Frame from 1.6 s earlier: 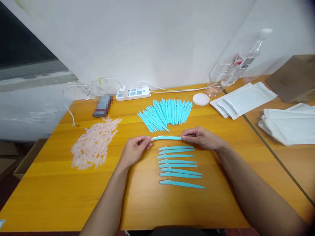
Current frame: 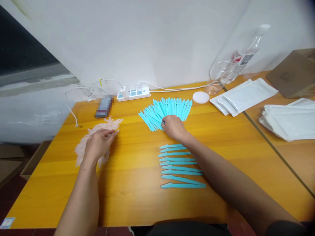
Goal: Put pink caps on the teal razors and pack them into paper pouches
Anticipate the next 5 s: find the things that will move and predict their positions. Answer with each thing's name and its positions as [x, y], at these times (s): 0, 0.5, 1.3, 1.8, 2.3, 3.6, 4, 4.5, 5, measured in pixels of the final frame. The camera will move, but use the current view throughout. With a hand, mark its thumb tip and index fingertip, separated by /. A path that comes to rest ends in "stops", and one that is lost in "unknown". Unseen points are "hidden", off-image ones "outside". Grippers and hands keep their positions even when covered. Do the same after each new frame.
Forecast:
teal razor: hidden [175, 126] [169, 132] [170, 135] [194, 194] [188, 194] stops
white paper pouch: [293, 125] [293, 125] [293, 125] [293, 125] [293, 125] [293, 125] [293, 125] outside outside
translucent pink cap: [116, 132] [130, 129] [152, 132] [159, 136] [177, 194] [171, 195] stops
left hand: [115, 133]/[115, 132] [134, 132]/[134, 126] [150, 134]/[148, 132] [159, 139]/[160, 135] [171, 195]/[178, 189] [156, 177]/[173, 174] [155, 182]/[172, 178] [156, 172]/[168, 166] [162, 155]/[163, 141]
right hand: [164, 123]/[164, 124] [178, 126]/[180, 130] [179, 130]/[177, 137] [178, 133]/[176, 140] [192, 119]/[189, 126] [209, 119]/[209, 123] [277, 133]/[287, 128] [280, 129]/[298, 125] [254, 135]/[257, 136]

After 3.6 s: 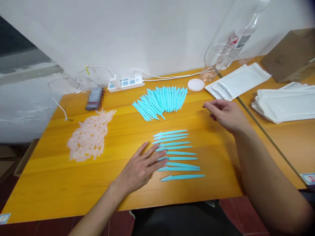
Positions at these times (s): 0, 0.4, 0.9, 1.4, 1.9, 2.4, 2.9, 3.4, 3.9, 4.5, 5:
capped teal razor: [170, 132] [170, 132] [170, 132] [170, 132] [170, 132] [170, 132] [169, 111] [182, 118] hidden hidden hidden
capped teal razor: [171, 136] [171, 136] [171, 136] [171, 136] [171, 136] [171, 136] [171, 136] [171, 136] [177, 135] [183, 116] hidden
capped teal razor: [170, 140] [170, 140] [170, 140] [170, 140] [170, 140] [170, 140] [170, 140] [170, 140] [170, 140] [170, 140] [178, 138]
white paper pouch: [288, 106] [288, 106] [308, 104] outside [230, 124] [225, 111] [229, 116] [218, 117] [221, 116] [216, 116] [219, 116]
left hand: [151, 164]/[168, 160] [150, 169]/[167, 164] [151, 160]/[163, 153] [156, 142]/[157, 129] [193, 123]/[188, 112] [183, 117]/[181, 114] [173, 116]/[174, 110] [179, 117]/[179, 118] [180, 134]/[181, 135] [175, 115]/[177, 112] [178, 138]/[179, 139]
right hand: [203, 104]/[203, 109] [266, 116]/[276, 110] [269, 113]/[286, 108] [246, 118]/[248, 119] [191, 134]/[195, 108] [196, 119]/[193, 101] [197, 125]/[191, 108] [188, 127]/[182, 111] [191, 126]/[186, 108] [191, 128]/[185, 109] [193, 129]/[186, 109]

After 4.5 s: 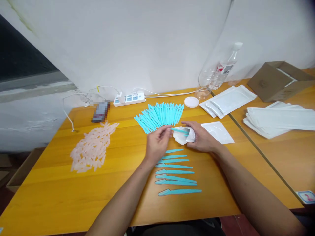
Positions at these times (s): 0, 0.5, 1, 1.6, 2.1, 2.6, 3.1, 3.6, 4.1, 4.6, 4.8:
capped teal razor: [171, 151] [175, 151] [171, 132] hidden hidden hidden hidden hidden hidden hidden hidden
capped teal razor: [171, 157] [171, 157] [171, 157] [180, 157] [168, 132] hidden hidden hidden hidden hidden hidden
capped teal razor: [172, 161] [172, 161] [172, 161] [172, 161] [172, 161] [172, 161] [164, 133] [181, 137] hidden hidden hidden
capped teal razor: [174, 167] [174, 167] [174, 167] [174, 167] [174, 167] [174, 167] [174, 167] [174, 167] [180, 163] [156, 139] [164, 136]
left hand: [173, 130]/[175, 127] [176, 151]/[177, 152] [161, 129]/[159, 123] [177, 155]/[178, 157] [157, 131]/[153, 122] [181, 150]/[182, 150] [154, 132]/[149, 123] [179, 142]/[181, 142] [180, 162]/[180, 163] [152, 139]/[149, 132] [154, 134]/[153, 131]
right hand: [188, 141]/[182, 124] [190, 142]/[183, 124] [187, 144]/[181, 125] [186, 143]/[178, 126] [186, 144]/[178, 126] [185, 144]/[177, 126] [184, 144]/[177, 126] [182, 145]/[176, 126] [183, 145]/[176, 127] [182, 145]/[175, 127] [180, 147]/[173, 128]

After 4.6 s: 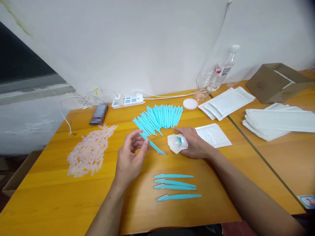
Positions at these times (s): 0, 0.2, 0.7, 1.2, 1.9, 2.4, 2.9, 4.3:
capped teal razor: [152, 144] [161, 141] hidden hidden hidden hidden hidden hidden
capped teal razor: [173, 176] [173, 176] [173, 176] [178, 169] [169, 141] [173, 147] hidden hidden
capped teal razor: [175, 183] [175, 183] [175, 183] [175, 183] [175, 183] [175, 183] [181, 184] [172, 146]
left hand: [150, 143]/[147, 136] [152, 138]/[151, 134] [178, 169]/[180, 170] [181, 169]/[182, 170] [165, 140]/[166, 147] [178, 153]/[178, 152] [184, 186]/[183, 181] [174, 154]/[177, 156]
right hand: [181, 149]/[173, 130] [179, 150]/[171, 131] [178, 150]/[171, 131] [177, 150]/[170, 132] [178, 149]/[173, 129] [175, 151]/[171, 130] [177, 150]/[170, 131] [174, 152]/[168, 131]

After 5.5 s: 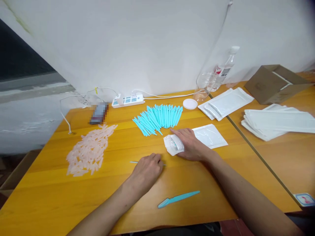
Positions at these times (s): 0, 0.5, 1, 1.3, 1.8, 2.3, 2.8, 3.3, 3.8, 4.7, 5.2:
teal razor: [148, 163] [163, 142] hidden hidden hidden hidden hidden hidden hidden hidden hidden
white paper pouch: [197, 139] [196, 139] [188, 127] [187, 125] [214, 109] [228, 101] stops
teal razor: hidden hidden hidden hidden hidden hidden hidden [156, 125] [155, 152] [158, 148] [163, 160]
translucent pink cap: [134, 162] [151, 135] hidden hidden hidden hidden hidden hidden hidden hidden hidden
translucent pink cap: hidden hidden hidden hidden hidden hidden hidden hidden hidden [143, 149] [154, 161]
left hand: [157, 166]/[159, 169] [149, 137]/[144, 132] [179, 148]/[169, 125] [184, 142]/[184, 132] [167, 150]/[167, 137] [141, 151]/[143, 150] [125, 174]/[126, 171] [97, 176]/[98, 172] [113, 160]/[115, 155] [140, 148]/[141, 149] [156, 163]/[160, 158]
right hand: [177, 151]/[170, 131] [174, 151]/[169, 129] [173, 134]/[181, 104] [195, 137]/[192, 105] unknown

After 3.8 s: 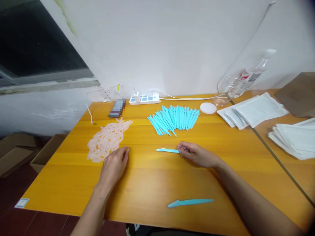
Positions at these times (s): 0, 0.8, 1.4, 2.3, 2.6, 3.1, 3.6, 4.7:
teal razor: [169, 151] [172, 147] [176, 160] [191, 195] stops
teal razor: hidden hidden hidden hidden [167, 128] [173, 141] [175, 146] [191, 182]
translucent pink cap: hidden [157, 146] [167, 160] [172, 185] [173, 194] stops
translucent pink cap: hidden hidden hidden hidden hidden hidden [157, 143] [176, 182]
left hand: [129, 152]/[130, 148] [156, 144]/[155, 146] [170, 162]/[174, 158] [181, 205]/[186, 190] [124, 149]/[125, 144] [131, 147]/[132, 142] [154, 143]/[151, 142] [150, 164]/[151, 159]
right hand: [178, 150]/[181, 154] [183, 148]/[185, 152] [187, 157]/[190, 161] [177, 135]/[179, 138] [164, 128]/[166, 128] [181, 144]/[183, 148] [184, 144]/[188, 154] [178, 137]/[181, 139]

